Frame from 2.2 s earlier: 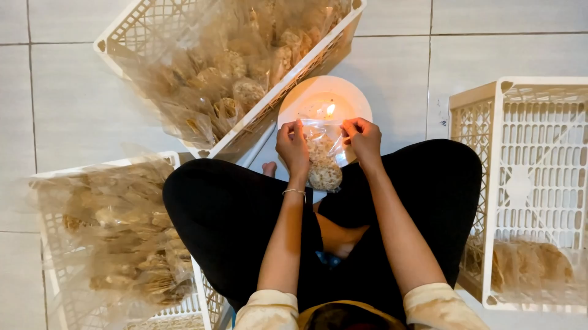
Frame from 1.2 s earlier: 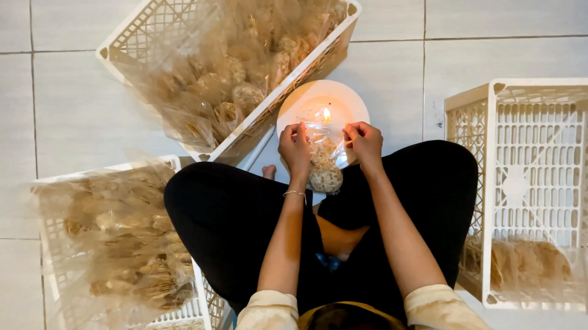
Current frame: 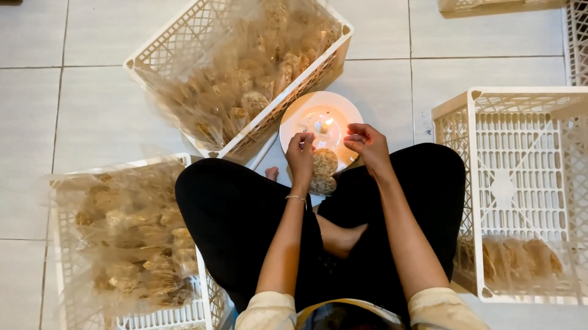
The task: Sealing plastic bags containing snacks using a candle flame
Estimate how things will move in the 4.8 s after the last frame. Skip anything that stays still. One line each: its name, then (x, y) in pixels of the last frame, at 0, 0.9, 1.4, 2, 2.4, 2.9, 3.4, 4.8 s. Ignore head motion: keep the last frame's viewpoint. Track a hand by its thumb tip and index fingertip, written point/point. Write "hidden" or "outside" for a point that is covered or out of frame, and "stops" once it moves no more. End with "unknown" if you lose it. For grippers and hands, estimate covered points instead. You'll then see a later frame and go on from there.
right hand: (343, 143)/(350, 125) (339, 144)/(345, 125) (349, 132)/(351, 129) (338, 145)/(338, 138) (342, 146)/(339, 133) (345, 144)/(343, 128) (342, 141)/(341, 128) (329, 139)/(332, 137)

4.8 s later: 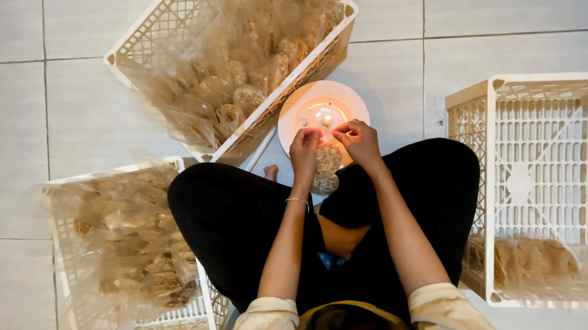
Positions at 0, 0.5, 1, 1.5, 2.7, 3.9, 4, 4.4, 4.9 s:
left hand: (319, 131)/(319, 130) (311, 129)/(310, 129) (305, 125)/(305, 128) (305, 122)/(305, 127) (306, 122)/(306, 126) (306, 121)/(307, 125) stops
right hand: (331, 133)/(334, 131) (342, 135)/(343, 134) (340, 131)/(339, 131) (339, 128)/(339, 130) (340, 127)/(340, 128) (340, 126)/(341, 127) stops

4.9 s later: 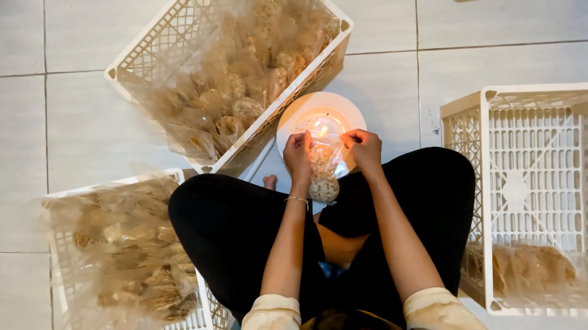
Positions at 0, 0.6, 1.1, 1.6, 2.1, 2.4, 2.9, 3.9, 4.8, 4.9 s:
clear plastic bag of round crackers: (323, 169) (325, 172) (326, 174) (327, 177) (330, 176) (330, 176) (328, 175) (313, 170) stops
left hand: (309, 131)/(308, 134) (312, 134)/(313, 137) (319, 138)/(318, 142) (325, 142)/(323, 145) (327, 143)/(327, 146) (329, 143)/(327, 145) (326, 142)/(325, 144) (308, 135)/(308, 136) (300, 135)/(300, 137) (300, 135)/(300, 137)
right hand: (343, 136)/(343, 138) (344, 142)/(343, 140) (341, 145)/(340, 147) (334, 153)/(338, 140) (340, 149)/(342, 130) (337, 149)/(337, 135) (335, 148)/(336, 140) (329, 144)/(332, 143) (331, 141)/(329, 145) (332, 141)/(329, 144)

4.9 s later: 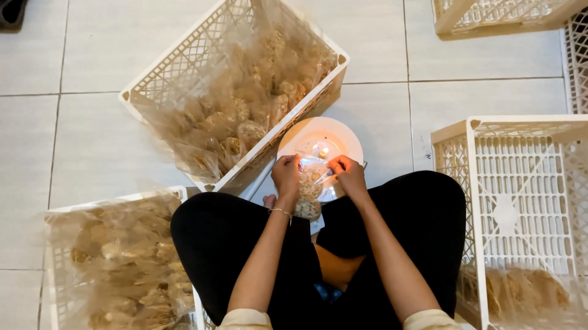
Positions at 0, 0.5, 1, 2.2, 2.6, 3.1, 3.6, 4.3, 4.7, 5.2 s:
clear plastic bag of round crackers: (311, 188) (313, 188) (315, 189) (318, 188) (318, 189) (320, 190) (325, 195) (329, 195) (329, 194) (324, 193)
left hand: (299, 156)/(299, 158) (303, 154)/(303, 155) (305, 154)/(306, 156) (310, 152)/(311, 154) (311, 153)/(311, 154) (316, 156)/(317, 157) (319, 166)/(319, 168) (322, 170)/(322, 172) (321, 170)/(321, 172) (317, 165)/(317, 165)
right hand: (330, 162)/(327, 166) (334, 159)/(331, 163) (338, 160)/(336, 165) (341, 160)/(338, 163) (341, 162)/(339, 165) (336, 162)/(336, 162) (330, 173)/(338, 146) (333, 175)/(330, 160) (327, 173)/(328, 168) (325, 168)/(325, 165)

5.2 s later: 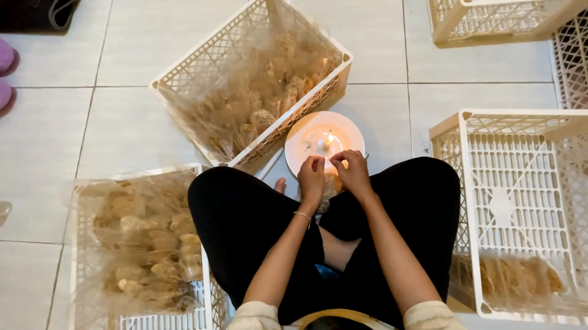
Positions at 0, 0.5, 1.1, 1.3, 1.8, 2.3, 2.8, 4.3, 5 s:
left hand: (323, 158)/(323, 159) (321, 156)/(322, 156) (317, 147)/(317, 149) (317, 146)/(319, 149) (316, 146)/(316, 149) (317, 146)/(317, 148) (319, 146)/(319, 148) (333, 152)/(331, 154) (339, 156)/(337, 158)
right hand: (331, 162)/(331, 160) (333, 163)/(335, 162) (336, 157)/(335, 159) (337, 156)/(337, 158) (337, 155)/(336, 157) (338, 154)/(337, 157) (339, 154)/(338, 157) (340, 158)/(342, 157) (341, 160)/(344, 147)

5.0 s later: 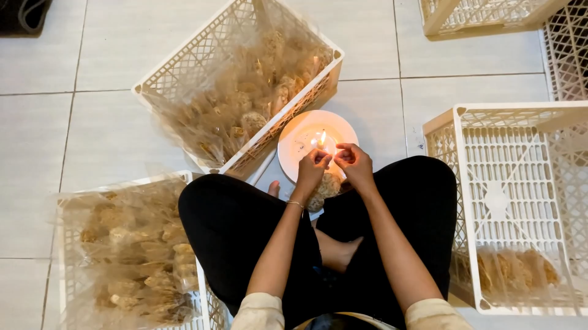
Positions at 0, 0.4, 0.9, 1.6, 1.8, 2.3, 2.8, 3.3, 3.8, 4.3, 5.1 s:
left hand: (332, 155)/(330, 157) (333, 155)/(330, 158) (329, 155)/(327, 158) (316, 149)/(316, 152) (317, 149)/(316, 151) (317, 148)/(317, 150) (319, 148)/(319, 151) (322, 149)/(322, 152) (327, 151)/(326, 154) (334, 155)/(333, 156) (336, 157)/(335, 159)

